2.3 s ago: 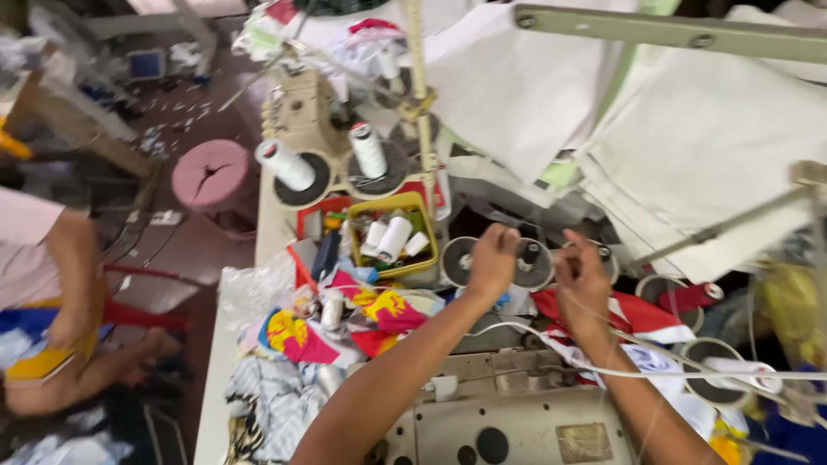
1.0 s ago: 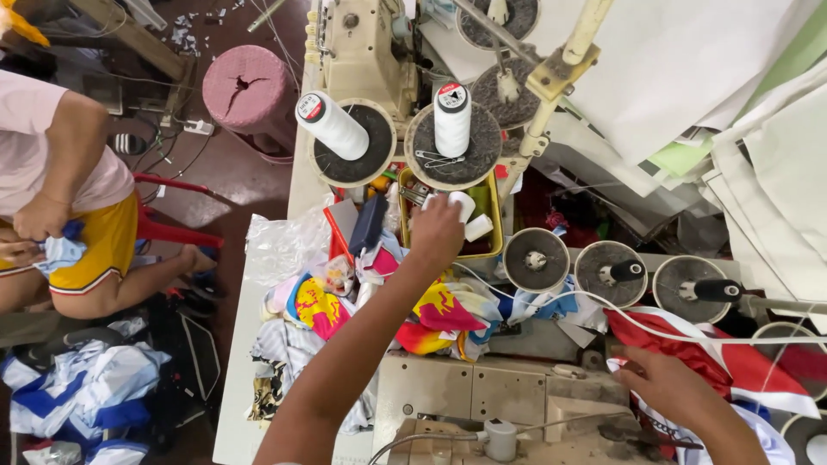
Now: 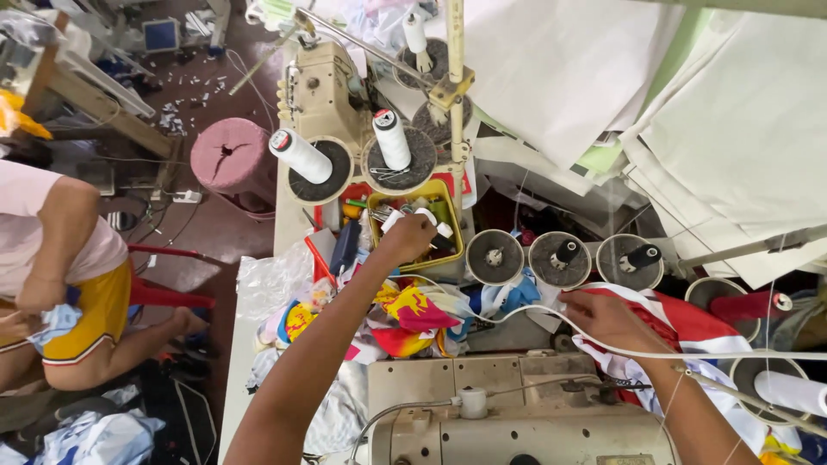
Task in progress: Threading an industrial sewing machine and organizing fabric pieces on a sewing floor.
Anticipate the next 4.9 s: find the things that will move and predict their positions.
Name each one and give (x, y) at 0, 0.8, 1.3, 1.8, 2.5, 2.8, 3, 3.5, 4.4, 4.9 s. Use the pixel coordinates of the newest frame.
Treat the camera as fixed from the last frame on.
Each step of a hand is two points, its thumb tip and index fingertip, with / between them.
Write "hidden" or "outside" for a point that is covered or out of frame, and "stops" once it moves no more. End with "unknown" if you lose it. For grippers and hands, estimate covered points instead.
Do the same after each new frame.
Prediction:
slim black thread spool: (441, 243) (535, 261) (530, 261) (526, 254) (510, 246) (506, 254) stops
left hand: (431, 225)/(429, 228) (510, 258)/(517, 262) (537, 279)/(532, 277) (493, 252)/(496, 251) (491, 269)/(494, 273) (496, 265)/(502, 266) (508, 270)/(514, 267) (510, 270)/(512, 271) (507, 280)/(506, 283) (506, 266)/(509, 266)
right hand: (565, 313)/(557, 300) (542, 268)/(535, 259) (536, 264)/(528, 262) (528, 263)/(531, 248) (516, 252)/(517, 237) (529, 258)/(513, 240) (522, 279)/(506, 258) (541, 263)/(535, 261) (513, 298)/(498, 277) (519, 274)/(514, 275)

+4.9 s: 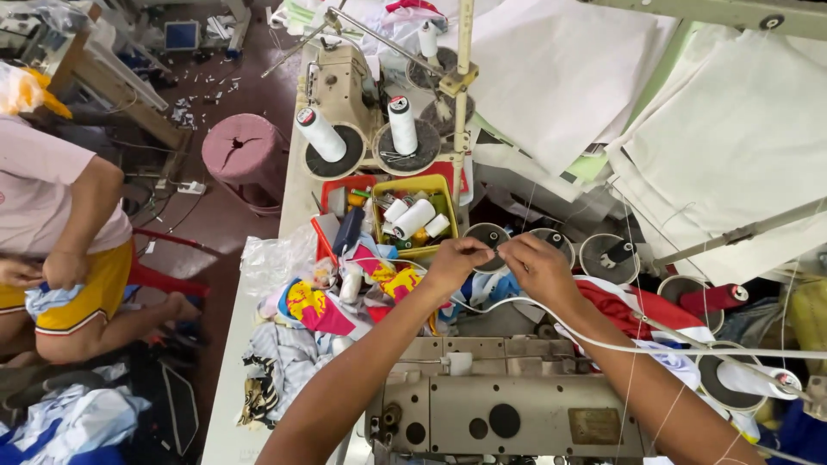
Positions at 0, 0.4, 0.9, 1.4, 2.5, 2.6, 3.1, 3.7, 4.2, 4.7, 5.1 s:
left hand: (493, 249)/(495, 250) (475, 247)/(476, 249) (518, 228)/(517, 234) (510, 215)/(510, 214) (493, 237)/(519, 214) (484, 237)/(515, 195) (480, 240)/(487, 231) (498, 241)/(526, 216) (510, 237)/(515, 231) (509, 231)/(507, 234) (510, 227)/(513, 228)
right hand: (503, 251)/(498, 252) (508, 246)/(503, 250) (512, 249)/(504, 247) (534, 229)/(531, 224) (523, 241)/(516, 237) (524, 242)/(516, 237) (523, 241)/(517, 240) (522, 242)/(516, 237) (522, 241)/(517, 235) (531, 239)/(525, 217) (528, 250)/(540, 207)

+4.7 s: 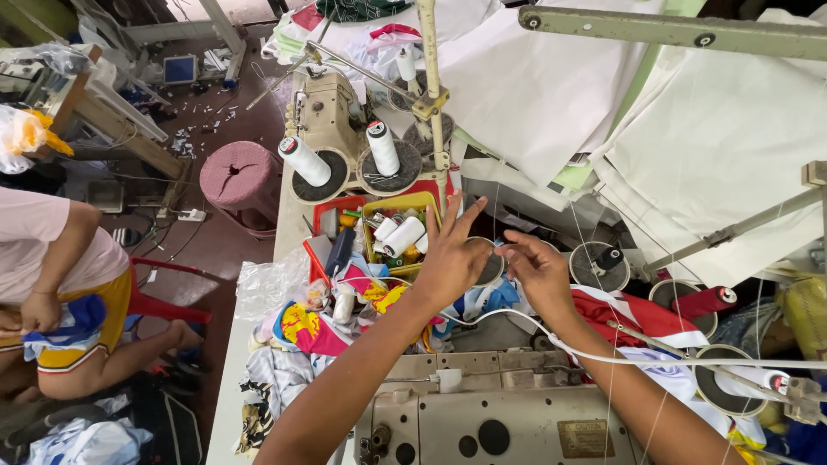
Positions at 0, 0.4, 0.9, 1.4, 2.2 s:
left hand: (489, 246)/(488, 249) (491, 242)/(494, 243) (493, 242)/(500, 242) (496, 229)/(500, 239) (481, 216)/(477, 223)
right hand: (513, 253)/(505, 231) (509, 264)/(518, 221) (509, 252)/(529, 212) (515, 253)/(530, 219) (520, 263)/(516, 239)

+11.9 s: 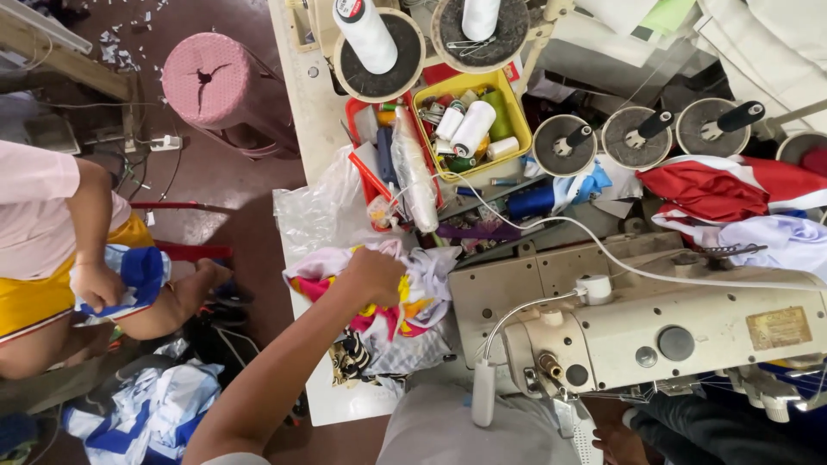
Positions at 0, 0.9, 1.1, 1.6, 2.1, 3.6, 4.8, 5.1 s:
thick black thread spool: (426, 240) hidden hidden (432, 272) (409, 289) (383, 298) (532, 331) (559, 335)
pink, yellow and white printed fabric: (403, 294) (414, 262) stops
left hand: (387, 290)/(395, 281) (474, 247)/(475, 244) (477, 247)/(474, 242) (459, 281)/(436, 266) (404, 271)/(414, 279) (373, 272)/(396, 292) (543, 337)/(523, 316) (580, 338)/(537, 312)
right hand: (590, 442)/(592, 434) (639, 424)/(630, 421) (633, 402)/(632, 393) (611, 363)/(619, 348) (624, 375)/(619, 361) outside (653, 375)/(644, 359) (768, 362)/(765, 353)

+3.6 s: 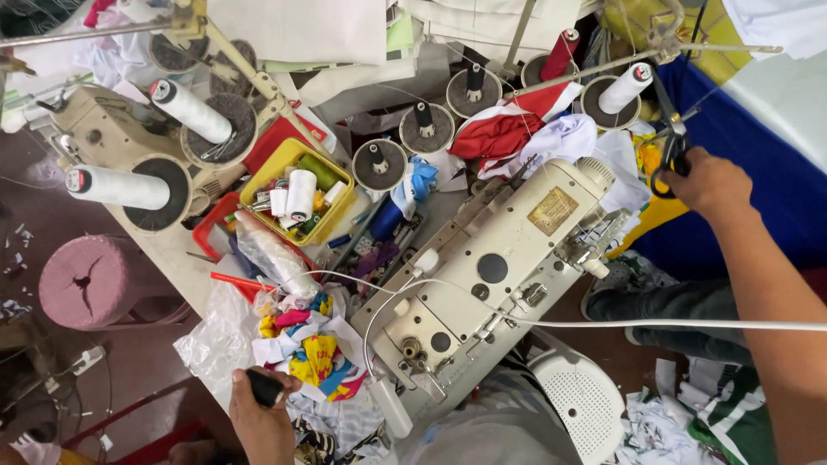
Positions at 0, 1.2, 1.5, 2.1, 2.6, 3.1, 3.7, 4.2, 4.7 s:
thick black thread spool: (261, 386) (305, 340) (324, 320) (329, 353) (301, 316) (341, 165) (506, 96) (537, 108) (563, 101)
white thread cone: (624, 88) (624, 88) (624, 88) (629, 68) (754, 78) (677, 111) (669, 105) (671, 97) (671, 97)
left hand: (233, 372)/(271, 374) (292, 353)/(304, 340) (302, 339)/(307, 332) (307, 374)/(318, 368) (272, 326)/(289, 327) (322, 161)/(328, 164) (520, 108)/(497, 118) (544, 100)/(531, 131) (545, 81)/(549, 111)
right hand: (659, 176)/(688, 174) (577, 296)/(563, 287) (629, 234)/(625, 228) (635, 65)/(652, 49) (754, 77)/(779, 58) (673, 106)/(698, 106) (700, 119)/(702, 111) (582, 108)/(568, 100) (572, 113)/(573, 96)

